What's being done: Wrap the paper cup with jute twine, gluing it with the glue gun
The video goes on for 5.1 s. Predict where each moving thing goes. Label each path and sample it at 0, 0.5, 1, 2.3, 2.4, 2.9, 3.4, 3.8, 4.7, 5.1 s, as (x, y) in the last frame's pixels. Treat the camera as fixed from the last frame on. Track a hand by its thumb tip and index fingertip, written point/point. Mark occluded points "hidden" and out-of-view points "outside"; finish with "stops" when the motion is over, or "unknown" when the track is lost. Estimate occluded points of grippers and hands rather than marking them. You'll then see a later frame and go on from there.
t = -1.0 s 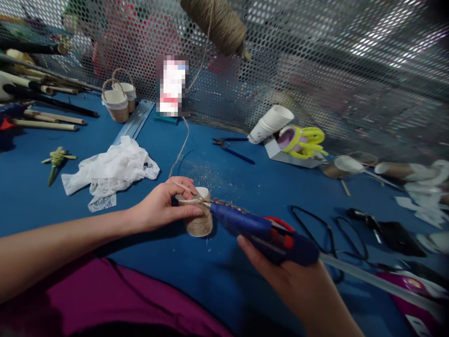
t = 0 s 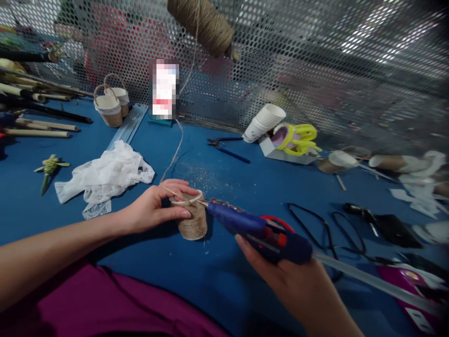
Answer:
blue hot glue gun: (262, 236) (259, 241) (261, 233) (258, 235) (255, 236) (261, 231) (258, 217) (258, 217) (259, 232) (255, 237)
right hand: (242, 241)/(238, 231) (241, 250)/(231, 240) (242, 244)/(239, 232) (237, 241)/(233, 231) (237, 243)/(233, 234) (238, 240)/(232, 234) (239, 226)/(249, 249) (240, 225)/(255, 250) (236, 241)/(236, 251) (234, 239)/(228, 237)

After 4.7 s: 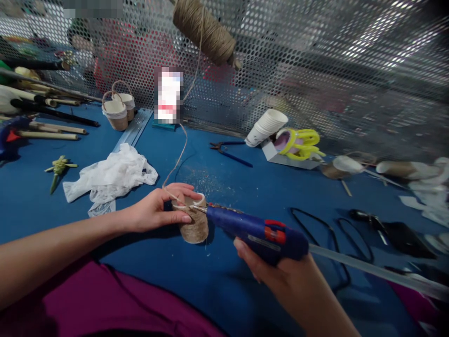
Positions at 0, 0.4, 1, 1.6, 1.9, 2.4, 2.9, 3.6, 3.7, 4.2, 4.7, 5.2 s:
twine-wrapped paper cup: (194, 220) (194, 221) (193, 220) (193, 219) (193, 220) (192, 229) (193, 230) (194, 237) (193, 240) (193, 248) (194, 253) (197, 251)
blue hot glue gun: (261, 235) (256, 240) (264, 224) (252, 178) (231, 171) (231, 177) stops
jute twine strand: (169, 177) (169, 177) (169, 176) (169, 174) (169, 173) (167, 174) (201, 167) (206, 167) stops
left hand: (190, 219)/(177, 217) (191, 220)/(177, 218) (190, 220)/(177, 217) (189, 219)/(178, 218) (191, 220)/(181, 220) (191, 218)/(186, 218) (192, 223)/(180, 221) (192, 229)/(180, 226) (191, 230)/(180, 227) (187, 234)/(178, 232) (183, 234)/(173, 231) (181, 230)/(181, 224)
right hand: (237, 243)/(238, 254) (235, 241)/(229, 239) (242, 232)/(248, 249) (240, 185)/(243, 197) (228, 172)/(232, 184) (177, 198)/(183, 201) (216, 198)/(217, 198) (220, 205)/(220, 205) (220, 207)/(219, 206) (214, 213)/(213, 212) (212, 216)/(208, 218) (214, 215)/(215, 224)

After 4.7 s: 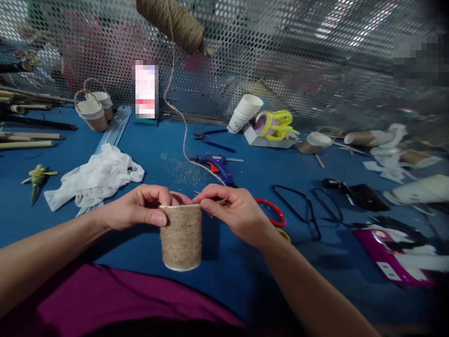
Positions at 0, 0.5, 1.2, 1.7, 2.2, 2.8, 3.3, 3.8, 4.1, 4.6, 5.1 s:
twine-wrapped paper cup: (181, 237) (185, 235) (178, 219) (177, 220) (177, 220) (179, 219) (178, 220) (182, 209) (184, 206) (184, 205) (184, 193)
blue hot glue gun: (217, 165) (217, 165) (217, 165) (217, 165) (217, 165) (217, 165) (217, 165) (216, 163) (217, 163) (250, 181) (236, 209)
jute twine strand: (187, 158) (185, 158) (181, 160) (179, 162) (180, 163) (179, 163) (179, 165) (173, 157) (162, 161) (159, 162) (153, 165)
left hand: (169, 221)/(160, 220) (168, 219)/(169, 213) (187, 212)/(178, 211) (188, 213)/(178, 212) (188, 213)/(177, 211) (186, 217)/(178, 212) (182, 206)/(180, 209) (181, 197)/(176, 201) (181, 198)/(176, 201) (176, 193)/(173, 196) (174, 188)/(174, 189)
right hand: (197, 202)/(194, 204) (199, 200)/(202, 209) (192, 200)/(198, 202) (197, 200)/(201, 208) (196, 201)/(202, 210) (193, 203)/(194, 212) (191, 203)/(192, 211) (221, 170)/(223, 170) (221, 176)/(222, 173) (229, 195)/(226, 195) (219, 216)/(226, 224)

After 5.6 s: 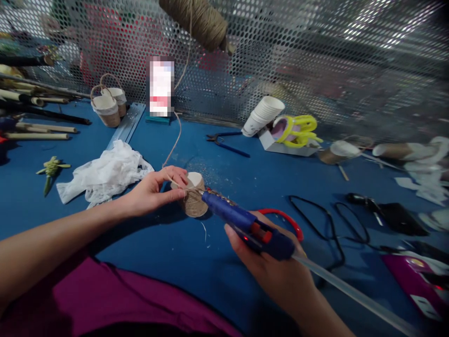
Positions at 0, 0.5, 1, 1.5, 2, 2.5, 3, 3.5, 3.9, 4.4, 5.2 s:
blue hot glue gun: (250, 228) (250, 230) (250, 231) (255, 224) (248, 231) (256, 225) (256, 224) (253, 224) (254, 222) (254, 215) (256, 222)

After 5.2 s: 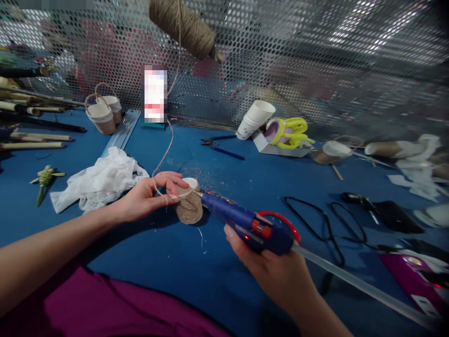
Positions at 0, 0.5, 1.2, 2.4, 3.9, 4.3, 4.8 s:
twine-wrapped paper cup: (189, 202) (188, 202) (188, 202) (188, 204) (188, 226) (186, 235) (190, 226)
blue hot glue gun: (250, 226) (243, 232) (248, 214) (230, 172) (227, 174) stops
jute twine strand: (154, 172) (155, 172) (155, 171) (155, 169) (191, 157) (191, 156) (194, 152)
left hand: (179, 199)/(175, 201) (180, 199)/(175, 202) (179, 198)/(174, 201) (179, 196)/(176, 197) (179, 206)/(177, 211) (178, 208)/(175, 213) (179, 207)/(181, 203)
right hand: (230, 227)/(229, 232) (228, 231)/(223, 232) (230, 221)/(230, 229) (226, 172)/(233, 179) (212, 194)/(215, 202) (206, 201)/(211, 207) (207, 197)/(211, 201)

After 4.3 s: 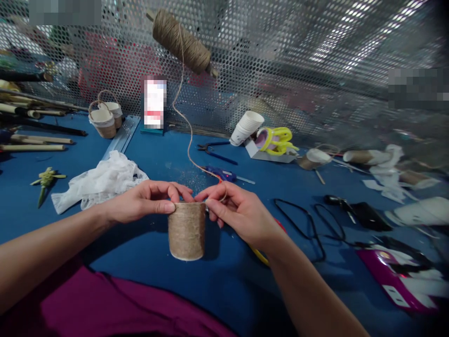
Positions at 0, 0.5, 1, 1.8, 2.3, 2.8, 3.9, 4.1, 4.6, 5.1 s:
twine-wrapped paper cup: (187, 230) (190, 223) (186, 211) (182, 220) (181, 216) (183, 206) (182, 197) stops
blue hot glue gun: (224, 177) (224, 177) (224, 177) (224, 177) (224, 177) (223, 178) (234, 213) (232, 213) stops
jute twine strand: (191, 160) (193, 156) (188, 161) (181, 168) (179, 166) (170, 163) (165, 162) stops
left hand: (180, 206)/(177, 211) (180, 205)/(181, 203) (165, 167)/(167, 185) (191, 204)/(190, 205) (184, 201)/(182, 204) (180, 196)/(177, 197) (176, 189)/(173, 191) stops
right hand: (204, 200)/(208, 206) (204, 197)/(208, 201) (201, 194)/(203, 199) (197, 200)/(197, 205) (198, 204)/(195, 197) (225, 186)/(231, 187) (217, 218)/(216, 219) (216, 219)/(215, 221) (219, 221)/(216, 223) (224, 217)/(215, 223)

